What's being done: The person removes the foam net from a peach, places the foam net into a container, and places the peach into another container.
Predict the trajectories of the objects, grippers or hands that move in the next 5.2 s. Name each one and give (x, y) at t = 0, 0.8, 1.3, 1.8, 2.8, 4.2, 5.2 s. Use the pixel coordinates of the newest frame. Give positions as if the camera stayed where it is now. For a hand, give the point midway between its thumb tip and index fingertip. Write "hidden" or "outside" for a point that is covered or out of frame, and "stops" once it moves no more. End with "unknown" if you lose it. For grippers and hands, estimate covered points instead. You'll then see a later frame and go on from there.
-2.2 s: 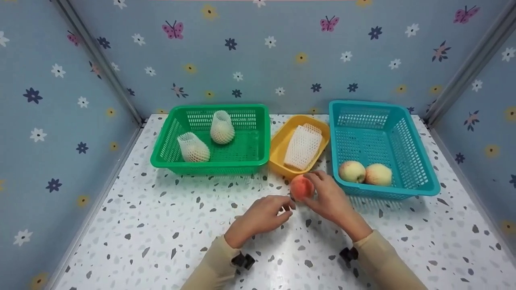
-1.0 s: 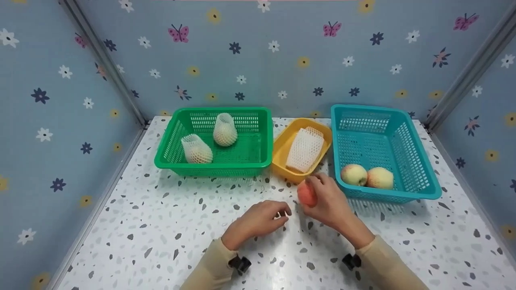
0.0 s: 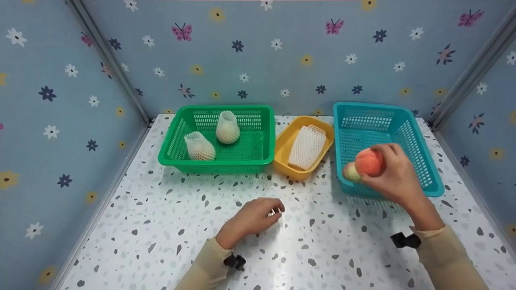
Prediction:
red-orange peach: (369, 163) (405, 165) (407, 171) (408, 172) (406, 177) (410, 178) (410, 178)
left hand: (277, 209) (275, 185) (274, 189) (274, 190) (274, 193) (259, 187) (219, 112)
right hand: (360, 160) (394, 159) (398, 166) (398, 168) (394, 172) (339, 196) (311, 233)

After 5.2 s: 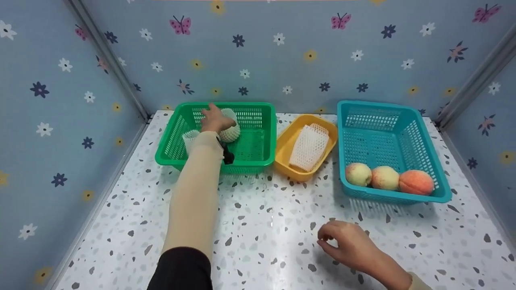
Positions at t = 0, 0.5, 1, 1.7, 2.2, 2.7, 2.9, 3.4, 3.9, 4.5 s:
pale yellow peach with pink blush: (230, 132) (232, 130) (234, 129) (237, 122) (247, 138) (259, 166) (267, 178) (286, 190) (300, 197) (303, 194)
white foam net sleeve: (230, 126) (233, 122) (234, 121) (238, 114) (245, 131) (256, 160) (265, 172) (285, 186) (300, 193) (303, 191)
left hand: (219, 109) (227, 117) (230, 115) (234, 105) (239, 126) (253, 162) (262, 173) (281, 186) (295, 194) (298, 190)
right hand: (312, 238) (313, 243) (315, 239) (315, 235) (318, 230) (320, 221) (321, 216) (322, 209) (319, 206) (325, 206)

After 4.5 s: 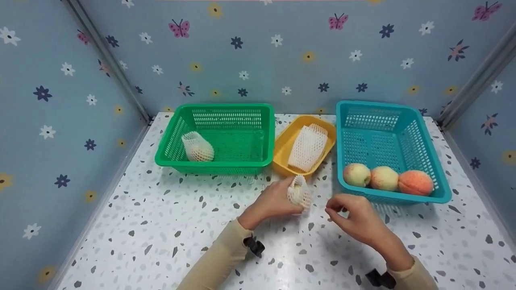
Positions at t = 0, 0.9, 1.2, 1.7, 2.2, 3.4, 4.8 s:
left hand: (296, 191) (294, 188) (294, 188) (291, 188) (273, 187) (262, 210) (267, 199)
right hand: (322, 207) (321, 205) (321, 206) (321, 205) (319, 198) (287, 183) (303, 176)

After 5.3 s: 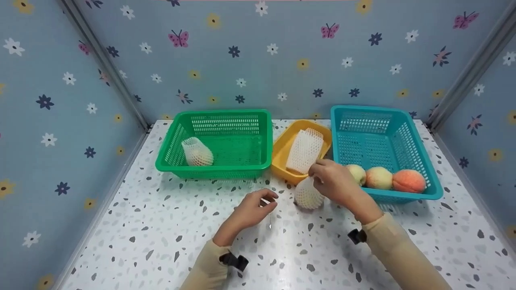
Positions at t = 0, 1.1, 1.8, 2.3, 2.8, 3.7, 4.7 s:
white foam net sleeve: (309, 192) (319, 172) (302, 145) (289, 137) (286, 140) (289, 149) (288, 151)
left hand: (271, 197) (281, 192) (281, 195) (279, 198) (280, 204) (274, 193) (274, 194)
right hand: (307, 174) (324, 158) (304, 138) (288, 132) (283, 135) (278, 158) (279, 160)

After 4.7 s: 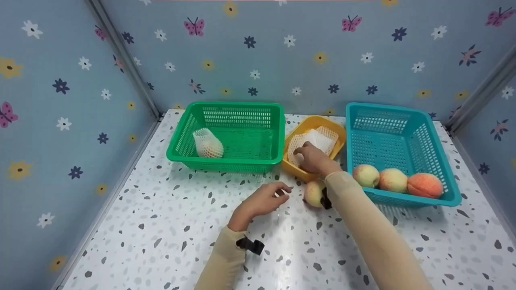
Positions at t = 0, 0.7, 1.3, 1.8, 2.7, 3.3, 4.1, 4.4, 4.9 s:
pale yellow peach with pink blush: (315, 193) (315, 193) (315, 193) (318, 193) (317, 193) (317, 196) (340, 208) (362, 191) (376, 154)
left hand: (284, 190) (282, 191) (286, 186) (301, 199) (307, 207) (304, 203) (298, 194) (299, 197) (299, 202)
right hand: (290, 156) (295, 155) (304, 159) (319, 187) (305, 188) (306, 193) (333, 206) (355, 190) (366, 151)

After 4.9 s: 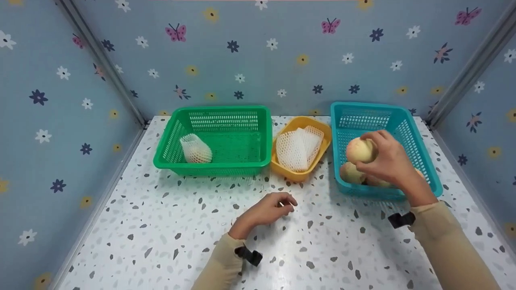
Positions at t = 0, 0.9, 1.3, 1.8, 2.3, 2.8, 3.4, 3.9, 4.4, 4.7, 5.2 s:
pale yellow peach with pink blush: (360, 151) (350, 146) (349, 147) (350, 146) (348, 152) (349, 152) (354, 153) stops
left hand: (289, 202) (289, 206) (290, 207) (290, 205) (288, 204) (288, 204) (289, 206) (286, 206) (284, 204) (281, 202) (265, 195)
right hand: (351, 149) (340, 140) (340, 140) (339, 140) (337, 146) (336, 146) (337, 145) (343, 145) (340, 140) (336, 158) (335, 194)

